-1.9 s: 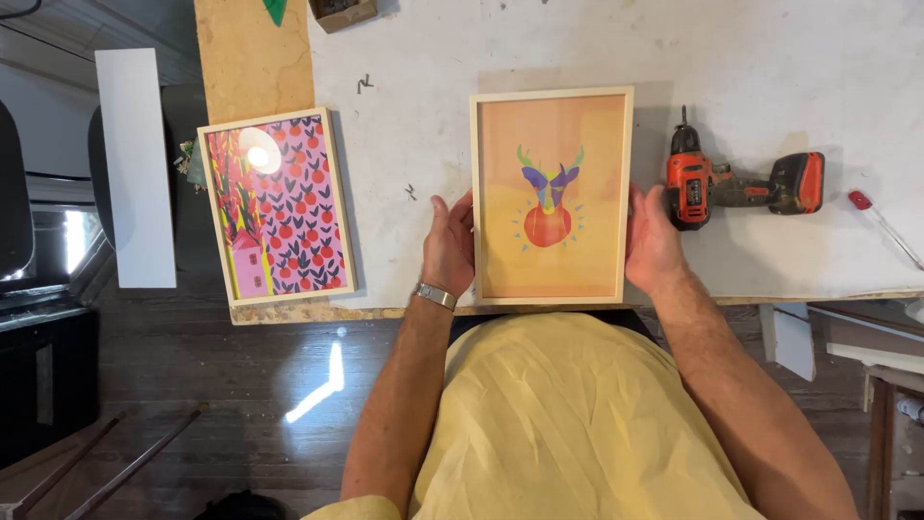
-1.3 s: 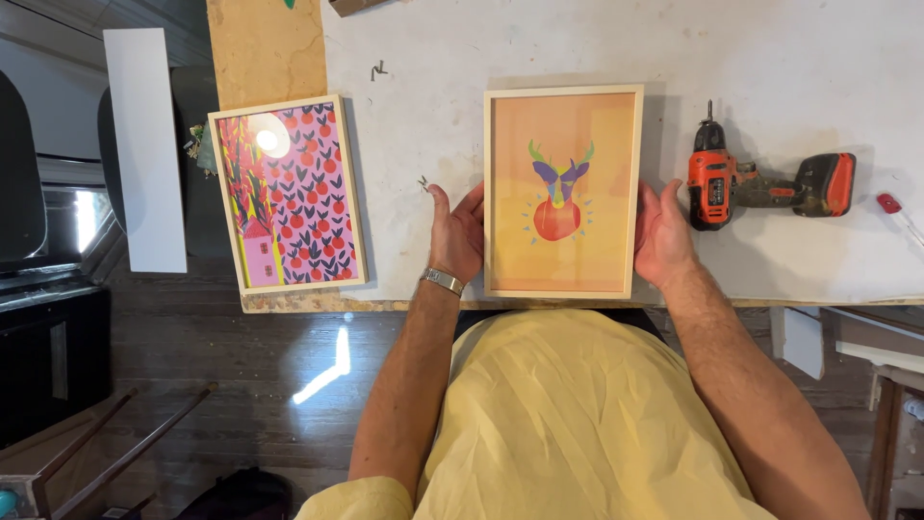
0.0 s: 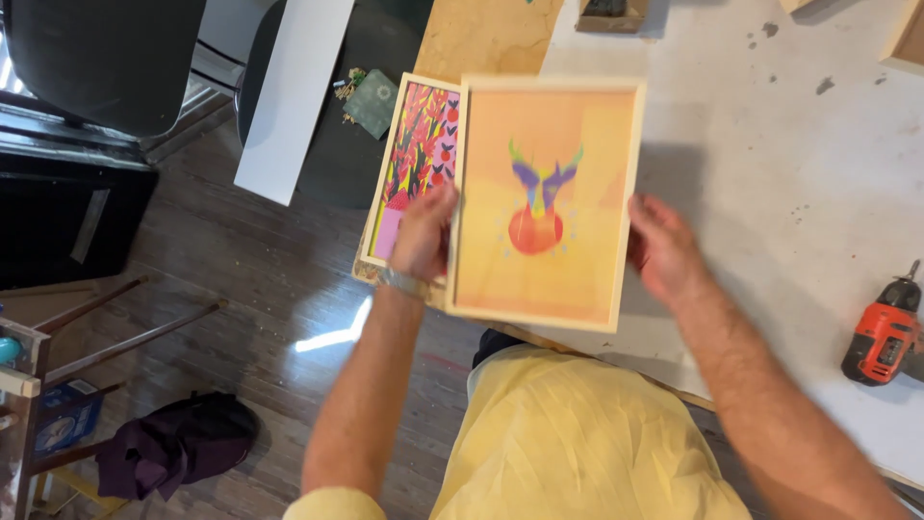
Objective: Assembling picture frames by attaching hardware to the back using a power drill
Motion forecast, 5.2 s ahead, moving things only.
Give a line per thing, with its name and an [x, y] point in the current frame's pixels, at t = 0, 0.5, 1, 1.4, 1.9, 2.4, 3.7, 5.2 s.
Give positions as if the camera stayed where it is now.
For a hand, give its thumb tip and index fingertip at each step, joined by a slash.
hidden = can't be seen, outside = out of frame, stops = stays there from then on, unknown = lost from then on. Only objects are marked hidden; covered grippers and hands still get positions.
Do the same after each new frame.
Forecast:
wooden frame with orange deer print: [544, 202] [496, 96] [455, 188] [452, 185] [438, 184] stops
wooden frame with red animal print: [911, 36] [911, 36] [911, 36] [911, 36] [911, 36] outside outside [763, 272]
left hand: [451, 194]/[461, 187] [379, 145]/[360, 78] [397, 224]/[387, 210] [398, 208]/[394, 196] [693, 248]/[704, 225] [712, 287]/[725, 225] [691, 292]/[705, 242] [611, 306]/[609, 289]
right hand: [633, 199]/[623, 197] [578, 142]/[598, 95] [522, 185]/[523, 146] [552, 212]/[554, 189] [920, 372]/outside outside outside [818, 322]/[828, 317]

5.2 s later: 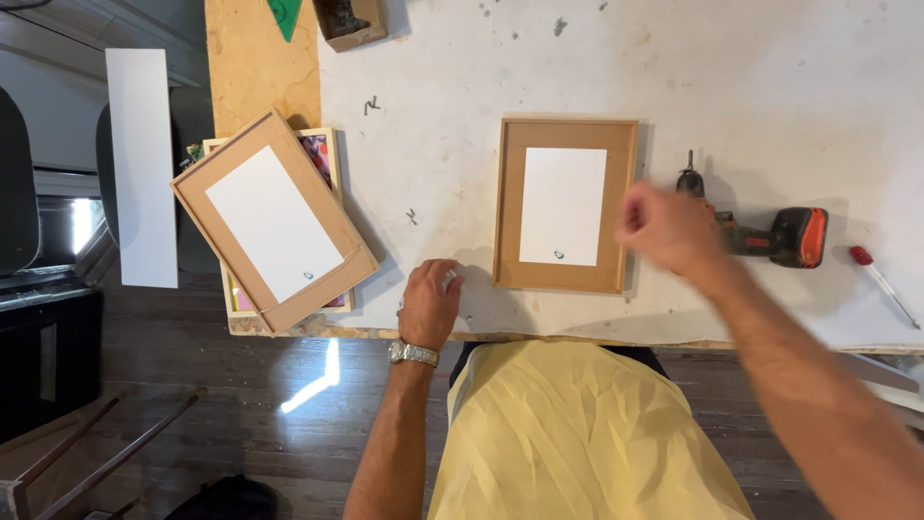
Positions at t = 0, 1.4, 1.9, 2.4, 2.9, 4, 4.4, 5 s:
wooden frame with red animal print: [564, 205] [568, 182] [558, 163] [540, 227] [539, 226] [540, 223] [545, 255] [542, 230]
left hand: [459, 280]/[455, 265] [496, 188]/[489, 176] [475, 205]/[473, 178] [481, 254]/[477, 235] [474, 256]/[475, 233] [474, 257]/[477, 234] [433, 250]/[457, 223] [480, 238]/[471, 213]
right hand: [620, 233]/[628, 225] [646, 180]/[645, 175] [633, 213]/[633, 183] [603, 258]/[603, 239] [602, 257]/[600, 239] [603, 257]/[602, 238] [646, 249]/[622, 229] [600, 238]/[611, 212]

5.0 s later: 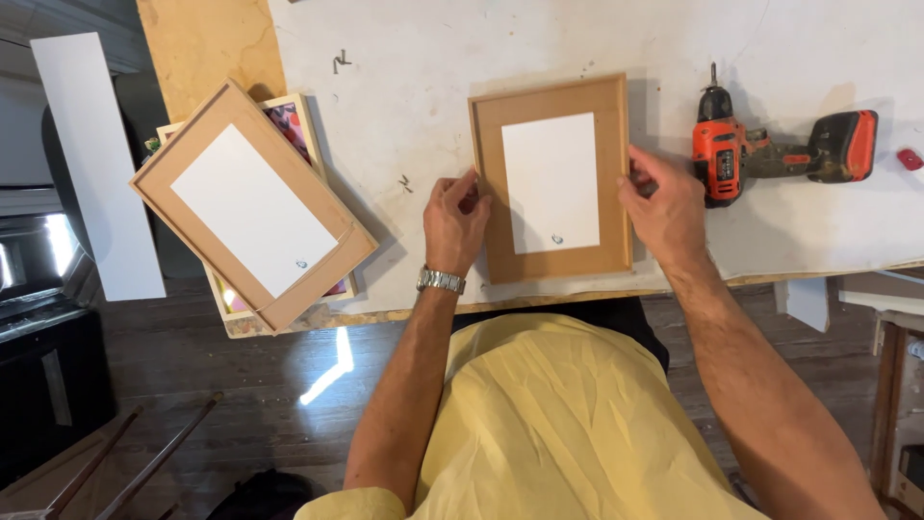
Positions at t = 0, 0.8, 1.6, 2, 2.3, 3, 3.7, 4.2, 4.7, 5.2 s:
orange and black cordless drill: [759, 152] [749, 153] [741, 165] [746, 160] [735, 175] [577, 317] [552, 322] [536, 315] [523, 315] [521, 323]
left hand: [485, 199]/[471, 173] [491, 192]/[477, 165] outside [468, 150]/[465, 138] [480, 234]/[481, 249] [486, 265]/[476, 277] [481, 256]/[477, 268] [482, 254]/[480, 258] [494, 252]/[484, 250] [491, 249]/[478, 253]
right hand: [619, 180]/[629, 149] [764, 180]/[749, 124] [753, 189]/[746, 126] [757, 179]/[744, 130] [728, 196]/[719, 152] [569, 332]/[564, 291] [551, 327]/[541, 295] [529, 334]/[535, 301] [515, 323]/[532, 303] [521, 322]/[530, 306]

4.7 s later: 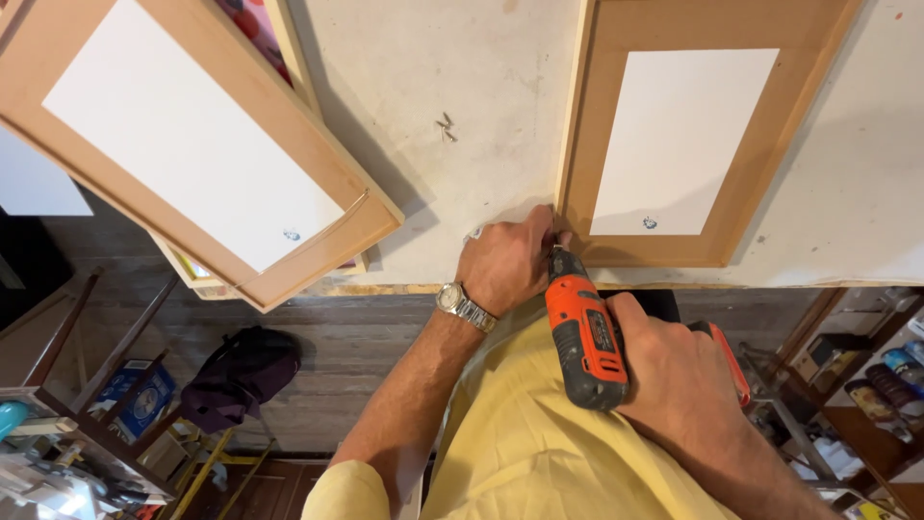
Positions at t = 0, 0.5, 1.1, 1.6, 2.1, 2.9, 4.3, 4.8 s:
wooden frame with red animal print: [681, 140] [683, 138] [681, 131] [681, 131] [687, 131] [678, 145] [656, 130] [661, 130]
orange and black cordless drill: [595, 335] [591, 317] [585, 306] [584, 299] [585, 294] [607, 322] [842, 339] [837, 338]
left hand: [562, 240]/[546, 231] [559, 234]/[539, 234] [560, 228]/[537, 231] [560, 228]/[538, 233] [562, 229]/[538, 234] [555, 242]/[538, 237] [743, 241]/[708, 251] [751, 238]/[712, 254]
right hand: [594, 365]/[614, 332] [602, 362]/[610, 335] [597, 361]/[604, 334] [600, 362]/[605, 335] [607, 355]/[615, 341] [606, 373]/[621, 294] [822, 364]/[806, 322] [813, 364]/[807, 331]

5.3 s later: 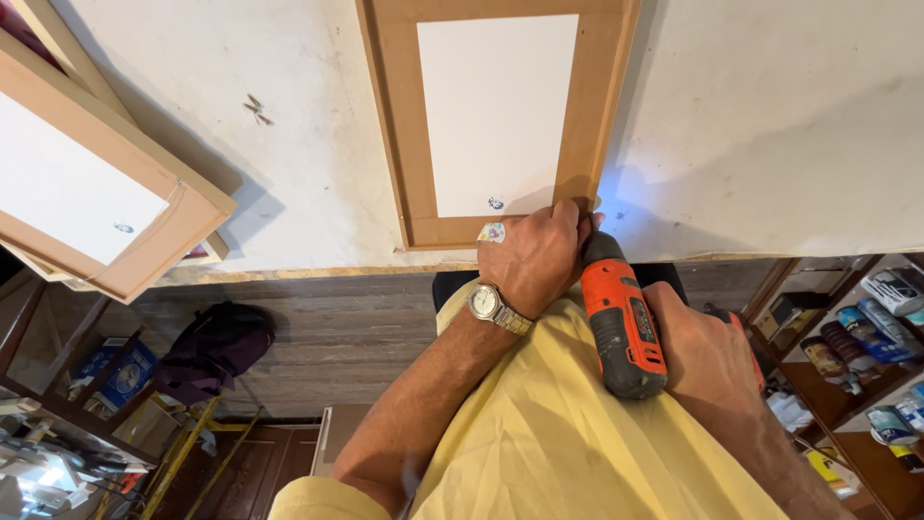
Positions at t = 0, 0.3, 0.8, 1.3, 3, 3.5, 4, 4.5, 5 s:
orange and black cordless drill: [628, 321] [627, 318] [618, 311] [615, 325] [701, 243] stops
thin metal hanging wire: hidden hidden hidden hidden hidden hidden hidden [316, 375] [381, 375]
small metal screw: hidden hidden hidden hidden hidden hidden [244, 265] [307, 363] [367, 371]
left hand: [595, 216]/[567, 223] [597, 214]/[567, 221] [594, 216]/[560, 222] [591, 217]/[566, 219] [255, 150]/[264, 138] [244, 138]/[252, 132] [230, 265]/[246, 254] [283, 358]/[302, 360] [348, 366]/[361, 366]

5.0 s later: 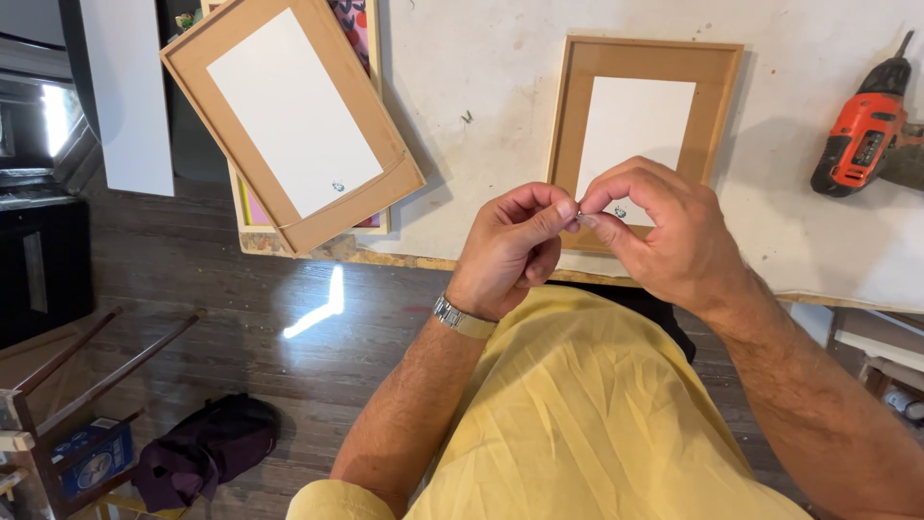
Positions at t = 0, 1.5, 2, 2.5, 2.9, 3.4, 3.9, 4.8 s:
orange and black cordless drill: [871, 140] [849, 221] [699, 282] [691, 288] [673, 279] [647, 269] [597, 262] [573, 250]
thin metal hanging wire: [589, 218] [592, 222] [631, 216] [612, 228] [600, 228] [593, 224] [627, 176] [619, 165]
left hand: [568, 204]/[570, 215] [554, 235]/[571, 238] [573, 235]/[592, 204] [566, 236]/[596, 210] [550, 232]/[589, 212] [536, 231]/[574, 212] [542, 229]/[553, 193] [539, 220]/[549, 196]
right hand: [590, 210]/[591, 209] [810, 251]/[818, 272] [671, 322]/[669, 297] [670, 328]/[671, 311] [657, 325]/[652, 296] [642, 315]/[639, 280] [610, 304]/[609, 270] [585, 293]/[593, 277]

